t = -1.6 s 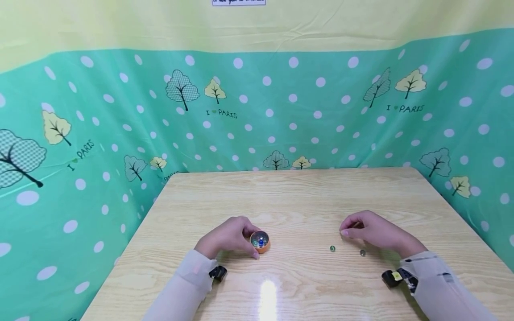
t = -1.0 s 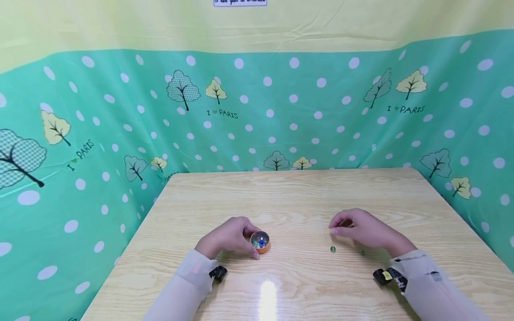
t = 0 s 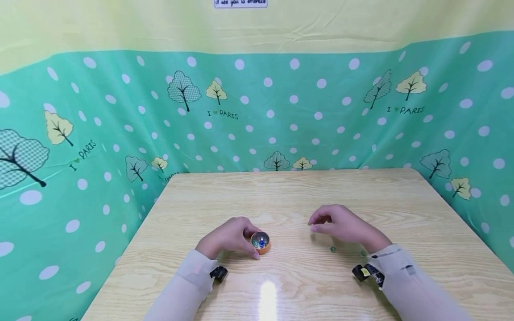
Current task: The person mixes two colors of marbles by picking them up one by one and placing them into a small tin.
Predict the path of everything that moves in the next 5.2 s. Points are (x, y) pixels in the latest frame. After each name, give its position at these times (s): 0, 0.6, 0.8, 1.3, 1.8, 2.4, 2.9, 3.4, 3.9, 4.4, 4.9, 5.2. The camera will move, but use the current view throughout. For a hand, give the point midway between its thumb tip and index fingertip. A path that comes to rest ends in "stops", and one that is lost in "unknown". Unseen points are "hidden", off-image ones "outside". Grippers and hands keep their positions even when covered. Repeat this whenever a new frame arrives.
clear glass marble: (311, 226) (299, 227) (294, 228) (285, 230) (276, 231) (270, 236) (268, 236) (266, 238) (265, 239) hidden hidden hidden
right hand: (309, 228) (297, 230) (292, 231) (282, 232) (273, 234) (265, 240) (263, 240) (261, 242) (262, 242) (264, 244) (271, 244) (278, 244)

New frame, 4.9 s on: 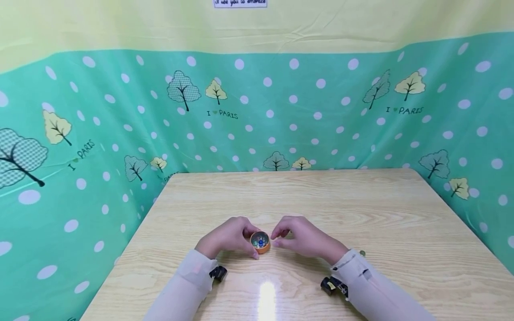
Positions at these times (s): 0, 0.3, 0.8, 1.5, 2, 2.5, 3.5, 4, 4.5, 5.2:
right hand: (271, 244) (277, 244) (289, 246) (308, 246) (326, 244) (338, 242) (358, 256) (359, 257) (360, 257) (356, 255)

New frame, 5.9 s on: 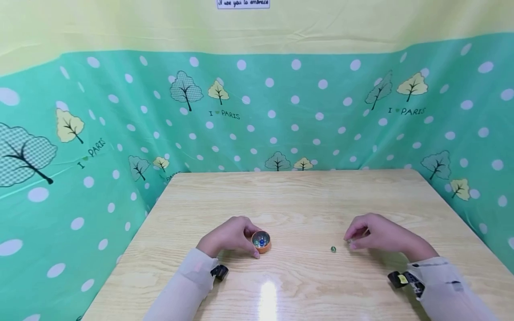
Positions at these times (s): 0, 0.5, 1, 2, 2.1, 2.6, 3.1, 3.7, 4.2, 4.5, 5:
dark glass marble: (349, 242) (336, 235) (319, 229) (294, 226) (291, 226) (281, 226) (274, 227) (266, 234) stops
right hand: (347, 245) (334, 238) (316, 233) (290, 230) (288, 230) (277, 231) (269, 232) (261, 239) stops

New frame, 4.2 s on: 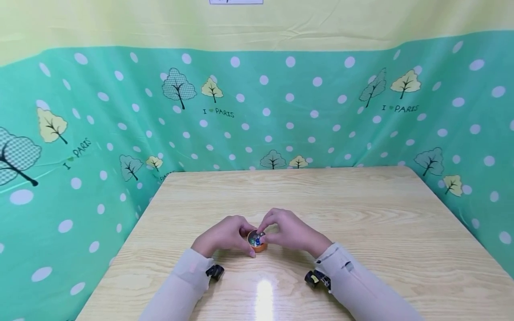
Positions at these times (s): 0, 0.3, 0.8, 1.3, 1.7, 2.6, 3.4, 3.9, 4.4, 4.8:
green glass marble: (329, 247) (329, 247) (329, 247) (329, 247) (329, 247) (329, 247) (329, 247) (328, 245) (319, 244) (307, 242)
right hand: (256, 240) (257, 240) (258, 241) (267, 243) (276, 245) (308, 251) (324, 252) (324, 250) (316, 250) (303, 247)

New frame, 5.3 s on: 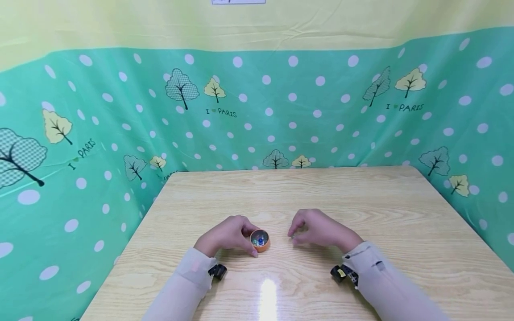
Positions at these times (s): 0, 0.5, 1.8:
green glass marble: (292, 237) (279, 234) (259, 238)
right hand: (289, 242) (275, 238) (256, 242)

